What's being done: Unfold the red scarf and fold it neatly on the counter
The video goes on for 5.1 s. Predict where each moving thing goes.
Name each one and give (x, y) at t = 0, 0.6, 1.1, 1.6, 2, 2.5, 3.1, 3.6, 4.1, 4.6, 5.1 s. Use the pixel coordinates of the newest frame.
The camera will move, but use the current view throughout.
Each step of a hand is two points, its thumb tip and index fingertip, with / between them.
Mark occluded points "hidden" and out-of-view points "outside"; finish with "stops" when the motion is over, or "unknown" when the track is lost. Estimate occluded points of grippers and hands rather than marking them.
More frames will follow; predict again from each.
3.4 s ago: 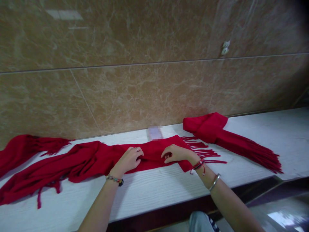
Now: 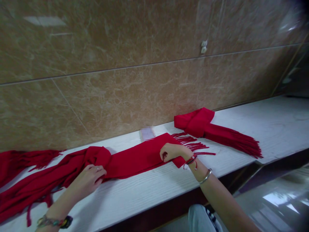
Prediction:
long red fringed scarf: (105, 165) (109, 166) (112, 166) (113, 166) (117, 169) (118, 168) (118, 169) (120, 161) stops
left hand: (100, 176)/(106, 176) (149, 168)/(151, 164) (142, 165)/(155, 160) (149, 158)/(152, 157) (156, 172)/(159, 173) (152, 157)/(151, 150) (144, 157)/(138, 150) (144, 151)/(137, 143) (151, 159)/(150, 149) (146, 163)/(158, 158) (147, 159)/(153, 155)
right hand: (166, 161)/(163, 162) (167, 154)/(165, 156) (176, 160)/(168, 157) (173, 157)/(169, 156) (183, 158)/(179, 159) (184, 161)/(181, 163) (170, 136)/(168, 132) (171, 133)/(170, 128) (168, 153)/(165, 150) (170, 162)/(162, 153) (168, 154)/(164, 153)

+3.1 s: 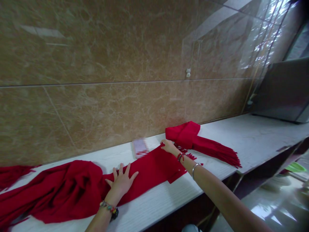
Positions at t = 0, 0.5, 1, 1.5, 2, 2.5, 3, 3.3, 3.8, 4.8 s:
long red fringed scarf: (105, 187) (109, 176) (109, 176) (111, 175) (109, 176) (109, 176) (109, 177) (108, 178) (106, 173) (107, 182)
left hand: (136, 170)/(129, 163) (135, 164)/(129, 156) (143, 173)/(142, 162) (137, 178)/(150, 171) (139, 173)/(145, 168) (145, 173)/(147, 173) (145, 174)/(148, 175) (145, 177)/(148, 174) (120, 167)/(128, 166) (128, 166)/(126, 165)
right hand: (162, 148)/(161, 144) (163, 145)/(162, 140) (160, 166)/(157, 163) (163, 175)/(155, 166) (160, 167)/(157, 165) (166, 166)/(164, 167) (166, 166)/(164, 167) (169, 168)/(164, 168) (170, 156)/(166, 156) (159, 155)/(158, 150)

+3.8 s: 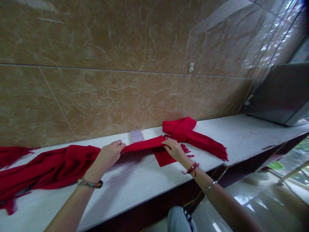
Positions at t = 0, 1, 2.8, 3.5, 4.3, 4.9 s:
long red fringed scarf: (104, 158) (104, 167) (94, 171) (99, 169) (98, 170) (92, 173)
left hand: (117, 153)/(124, 153) (125, 154)/(122, 152) (16, 182)/(4, 176) (93, 183)/(95, 184) (132, 162)/(132, 153) (117, 153)/(117, 154)
right hand: (165, 147)/(161, 146) (155, 146)/(154, 141) (157, 147)/(156, 144) (157, 146)/(156, 144) (149, 164)/(144, 160) (153, 170)/(146, 169)

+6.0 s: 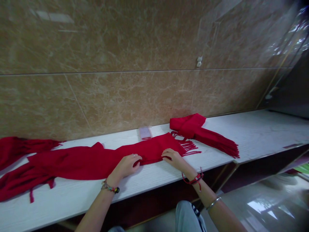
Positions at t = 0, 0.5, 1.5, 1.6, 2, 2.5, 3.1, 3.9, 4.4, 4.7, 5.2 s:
long red fringed scarf: (110, 162) (110, 162) (109, 162) (109, 161) (111, 162) (113, 162) (112, 151) (111, 162) (111, 163) stops
left hand: (139, 163)/(143, 160) (137, 164)/(140, 165) (140, 160)/(142, 155) (142, 165)/(143, 156) (141, 161)/(142, 162) (140, 165)/(143, 164) (91, 153)/(98, 148) (93, 167)/(101, 159) (89, 161)/(92, 156) (89, 164)/(96, 161) (105, 176)/(105, 177)
right hand: (163, 158)/(161, 157) (164, 159)/(162, 161) (155, 155)/(152, 155) (155, 154)/(153, 155) (153, 157)/(152, 157) (154, 161)/(152, 162) (157, 151)/(154, 151) (159, 149)/(157, 148) stops

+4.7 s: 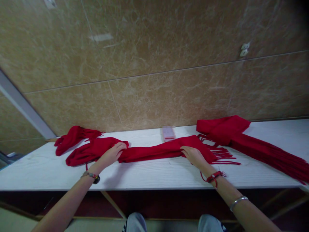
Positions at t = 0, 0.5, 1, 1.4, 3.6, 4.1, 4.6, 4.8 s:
left hand: (122, 152)/(126, 151) (133, 165)/(133, 165) (121, 155)/(120, 156) (117, 158)/(114, 159) (86, 137)/(87, 141) (169, 156)/(172, 147) (169, 156)/(169, 158) (171, 155)/(170, 156)

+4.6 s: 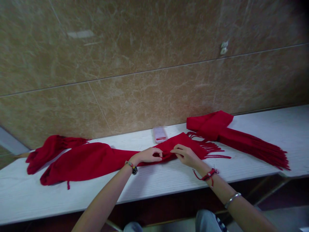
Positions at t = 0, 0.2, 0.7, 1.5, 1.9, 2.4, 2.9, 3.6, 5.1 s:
left hand: (161, 160)/(161, 161) (163, 158)/(163, 159) (165, 158)/(169, 154) (165, 156)/(164, 153) (164, 155)/(161, 153) (160, 158)/(157, 154) (160, 154)/(160, 154) (160, 151)/(161, 153) (158, 158)/(159, 156)
right hand: (176, 153)/(170, 153) (177, 153)/(170, 153) (176, 153)/(172, 154) (174, 152)/(172, 152) (166, 155)/(165, 152) (165, 152)/(165, 154) (165, 154)/(165, 155) (164, 153)/(164, 153) (163, 154)/(163, 156)

